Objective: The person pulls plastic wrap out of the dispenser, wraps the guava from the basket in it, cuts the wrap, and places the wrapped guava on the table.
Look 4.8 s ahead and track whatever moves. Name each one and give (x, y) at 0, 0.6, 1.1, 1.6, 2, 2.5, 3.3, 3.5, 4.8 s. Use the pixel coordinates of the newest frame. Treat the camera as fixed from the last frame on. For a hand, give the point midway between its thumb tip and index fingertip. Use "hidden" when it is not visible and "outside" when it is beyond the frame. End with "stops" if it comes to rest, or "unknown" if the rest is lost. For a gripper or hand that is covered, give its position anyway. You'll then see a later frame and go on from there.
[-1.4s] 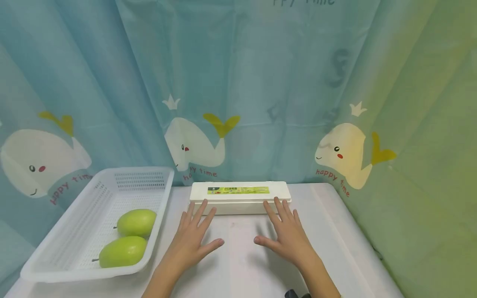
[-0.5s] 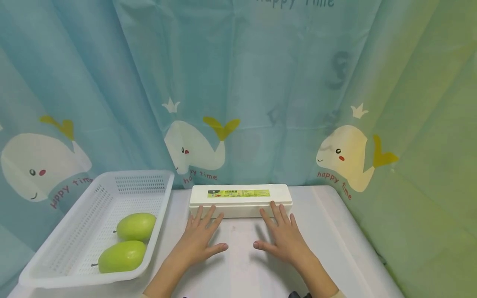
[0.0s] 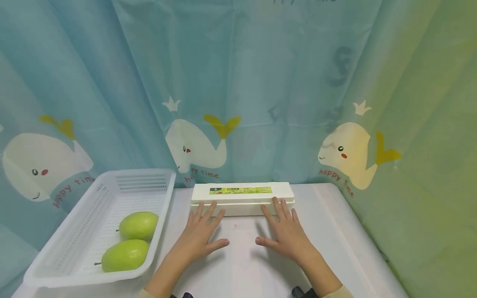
left hand: (225, 226) (225, 218) (226, 210) (225, 203) (223, 198) (224, 194) (224, 189) stops

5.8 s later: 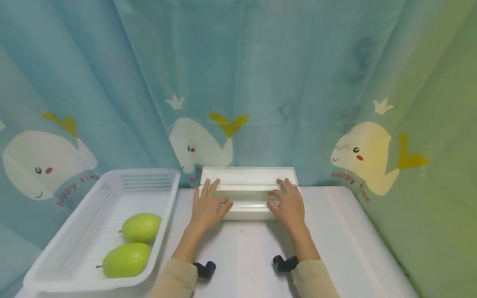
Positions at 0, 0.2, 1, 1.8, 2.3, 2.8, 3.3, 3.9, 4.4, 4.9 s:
clear plastic wrap sheet: hidden hidden (247, 202) (259, 201) (259, 200) (257, 200) (258, 199) (254, 200) (250, 200) (249, 200)
left hand: (230, 202) (231, 203) (230, 204) (255, 198) (256, 200) (246, 202) (248, 199) (241, 199) (228, 200) (221, 199)

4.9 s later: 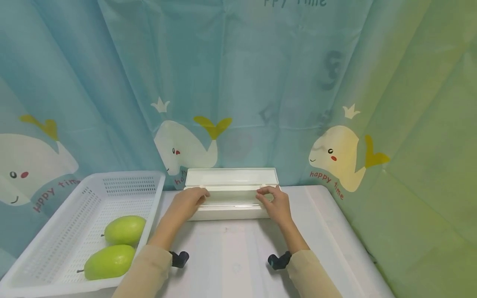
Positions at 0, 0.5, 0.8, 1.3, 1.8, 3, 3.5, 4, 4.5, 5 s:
clear plastic wrap sheet: (233, 199) (232, 200) (230, 199) (230, 199) (229, 199) (229, 198) (231, 196) (231, 194) (232, 192) (233, 188)
left hand: (206, 199) (201, 200) (195, 199) (197, 200) (196, 199) (195, 200) (197, 197) (197, 193) (196, 187) (196, 183)
right hand: (257, 194) (259, 192) (258, 193) (259, 193) (259, 192) (261, 196) (267, 192) (265, 189) (269, 184) (273, 179)

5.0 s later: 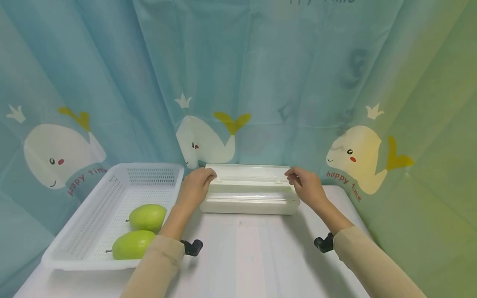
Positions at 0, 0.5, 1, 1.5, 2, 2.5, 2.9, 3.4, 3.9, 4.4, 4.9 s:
clear plastic wrap sheet: (250, 185) (250, 182) (250, 181) (250, 181) (250, 181) (251, 180) (251, 180) (251, 177) (251, 176) stops
left hand: (214, 178) (213, 175) (213, 172) (212, 172) (212, 171) (213, 168) (213, 168) (212, 165) (212, 163) stops
right hand: (289, 177) (290, 174) (291, 171) (290, 170) (292, 169) (294, 168) (295, 167) (294, 163) (296, 160) (297, 157) (299, 155)

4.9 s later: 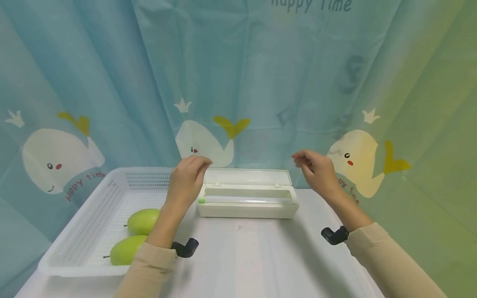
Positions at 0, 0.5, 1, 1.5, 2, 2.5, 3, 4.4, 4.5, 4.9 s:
clear plastic wrap sheet: (250, 176) (251, 175) (250, 173) (249, 171) (250, 169) (251, 168) (251, 166) stops
left hand: (209, 164) (209, 162) (206, 162) (203, 159) (202, 156) (201, 153) (200, 151) (196, 146) stops
right hand: (298, 158) (299, 156) (300, 153) (301, 149) (302, 145) (306, 142) (310, 138) (319, 133) stops

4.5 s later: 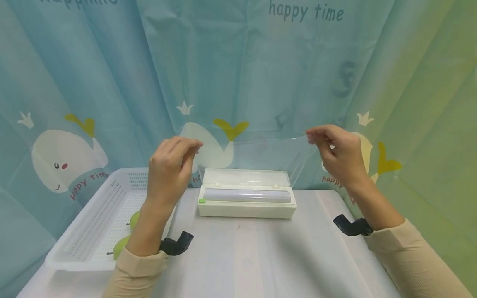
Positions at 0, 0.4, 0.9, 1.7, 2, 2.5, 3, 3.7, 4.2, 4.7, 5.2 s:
clear plastic wrap sheet: (251, 163) (252, 163) (252, 163) (252, 163) (251, 173) (254, 205) (246, 248) (242, 256) (245, 260) (248, 260) (246, 255)
left hand: (198, 145) (195, 145) (193, 143) (191, 146) (193, 159) (190, 206) (188, 287) (204, 297) (208, 270) (223, 228) (216, 221)
right hand: (314, 133) (315, 131) (318, 130) (321, 131) (321, 145) (325, 199) (307, 281) (279, 283) (284, 257) (275, 223) (276, 221)

